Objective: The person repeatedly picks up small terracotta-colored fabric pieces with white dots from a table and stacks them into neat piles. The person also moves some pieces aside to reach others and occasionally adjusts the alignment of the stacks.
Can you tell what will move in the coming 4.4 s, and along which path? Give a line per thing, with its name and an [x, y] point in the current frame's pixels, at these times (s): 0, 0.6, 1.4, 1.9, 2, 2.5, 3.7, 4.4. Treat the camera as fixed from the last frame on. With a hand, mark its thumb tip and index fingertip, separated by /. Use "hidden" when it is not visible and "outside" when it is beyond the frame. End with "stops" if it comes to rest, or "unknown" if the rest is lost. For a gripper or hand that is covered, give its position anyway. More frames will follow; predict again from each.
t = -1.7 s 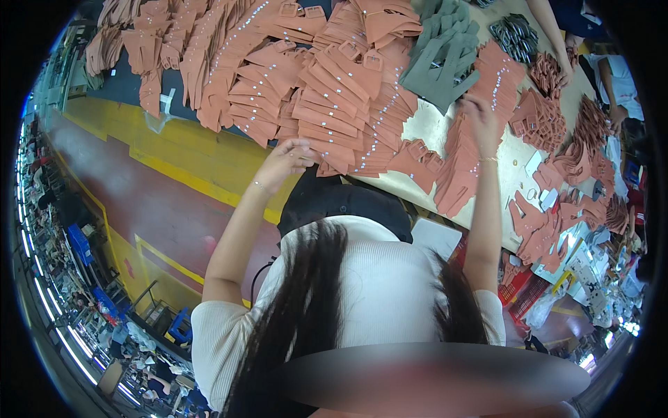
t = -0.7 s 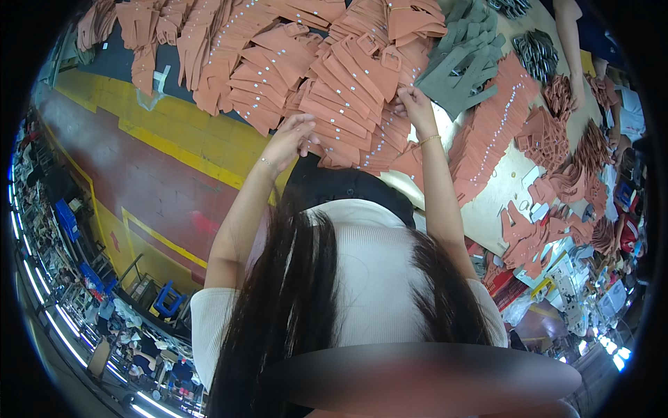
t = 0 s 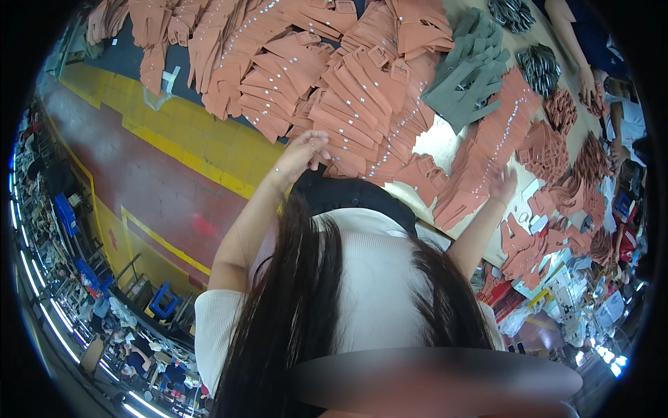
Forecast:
left hand: [323, 138]/[326, 137] [326, 145]/[329, 148] [327, 144]/[329, 145] [325, 146]/[327, 148] [324, 147]/[326, 148] [324, 147]/[325, 149] [305, 93]/[310, 94] [296, 5]/[293, 12]
right hand: [508, 169]/[505, 166] [571, 203]/[559, 190] [540, 406]/outside [518, 417]/outside [533, 415]/outside [530, 415]/outside [424, 104]/[429, 101] [407, 77]/[400, 82]

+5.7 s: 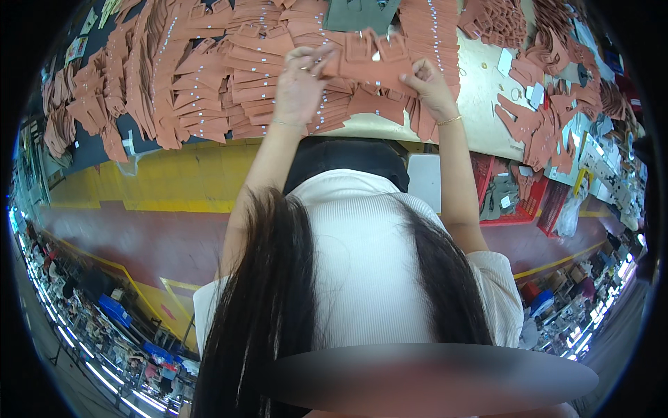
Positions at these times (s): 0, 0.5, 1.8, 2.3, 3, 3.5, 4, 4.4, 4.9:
terracotta fabric piece with loops: [371, 66] [377, 88] stops
left hand: [302, 57]/[311, 46] [243, 130]/[251, 127] [251, 140]/[260, 136] [255, 126]/[263, 124] [257, 124]/[265, 119] [259, 128]/[267, 119] [260, 132]/[266, 122] stops
right hand: [401, 76]/[411, 74] [399, 90]/[407, 83] [294, 90]/[285, 66] [299, 92]/[288, 70] [303, 95]/[288, 79] [306, 102]/[290, 84] stops

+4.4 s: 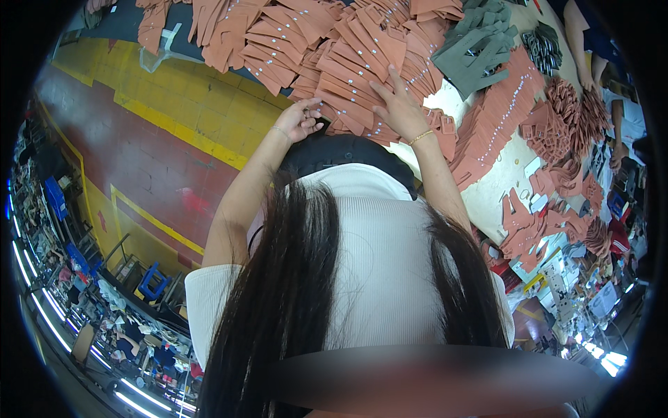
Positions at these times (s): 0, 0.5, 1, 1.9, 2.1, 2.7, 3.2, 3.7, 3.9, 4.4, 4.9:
left hand: [311, 103]/[320, 100] [312, 102]/[318, 102] [317, 103]/[321, 105] [318, 106]/[325, 105] [317, 109]/[326, 106] [324, 110]/[332, 109] [317, 112]/[326, 109] [326, 109]/[332, 109] [329, 107]/[329, 110] [323, 104]/[323, 107] [322, 98]/[319, 101]
right hand: [377, 109]/[373, 83] [377, 110]/[373, 82] [376, 119]/[373, 84] [366, 123]/[374, 83] [365, 125]/[374, 83] [360, 126]/[375, 84] [352, 124]/[376, 83] [351, 126]/[376, 85] [353, 131]/[376, 87] [357, 131]/[376, 85] [359, 131]/[378, 87]

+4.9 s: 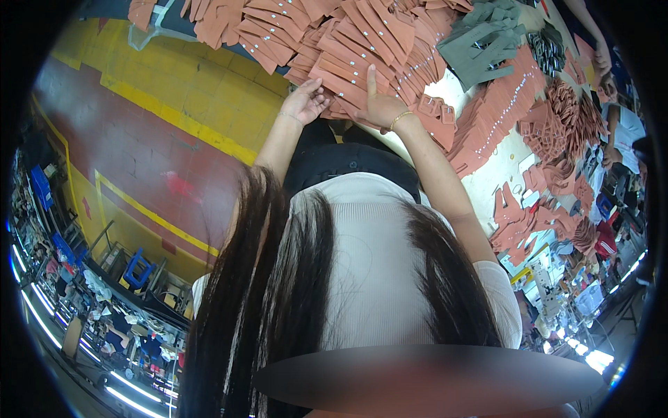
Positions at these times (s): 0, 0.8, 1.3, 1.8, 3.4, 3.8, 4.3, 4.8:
right hand: [358, 115]/[379, 71] [353, 108]/[355, 73] [364, 105]/[362, 95] [371, 126]/[384, 126] [376, 118]/[382, 112] [377, 117]/[381, 110] [392, 109]/[398, 106] [389, 110]/[393, 105]

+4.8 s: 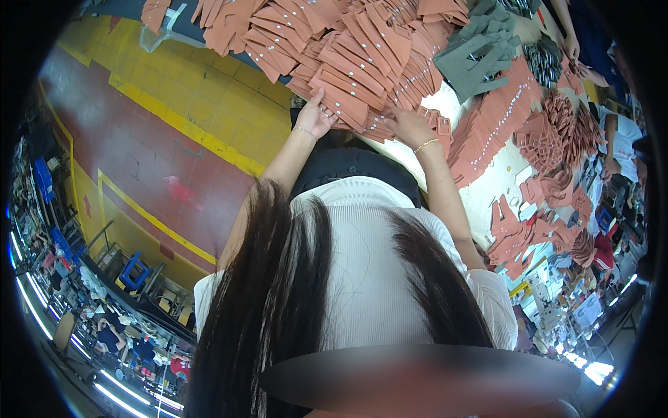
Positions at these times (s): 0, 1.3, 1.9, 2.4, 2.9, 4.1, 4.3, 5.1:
terracotta fabric piece with white dot: hidden hidden hidden outside outside [395, 31] stops
left hand: [321, 89]/[326, 89] [332, 82]/[339, 79] stops
right hand: [386, 121]/[390, 117] [376, 88]/[379, 98] [380, 85]/[384, 86] [388, 85]/[387, 98] outside [405, 40]/[423, 46] [404, 16]/[422, 17] outside

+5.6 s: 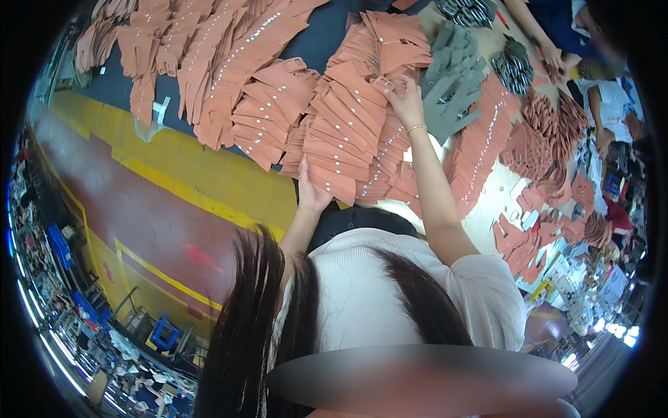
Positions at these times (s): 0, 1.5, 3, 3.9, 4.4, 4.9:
left hand: [303, 160]/[321, 150] [367, 185]/[373, 188] [311, 160]/[319, 155] [320, 154]/[331, 148] stops
right hand: [385, 90]/[402, 77] [413, 198]/[405, 199] [375, 108]/[371, 114] [375, 121]/[373, 123] [373, 127]/[365, 138] [369, 120]/[350, 132]

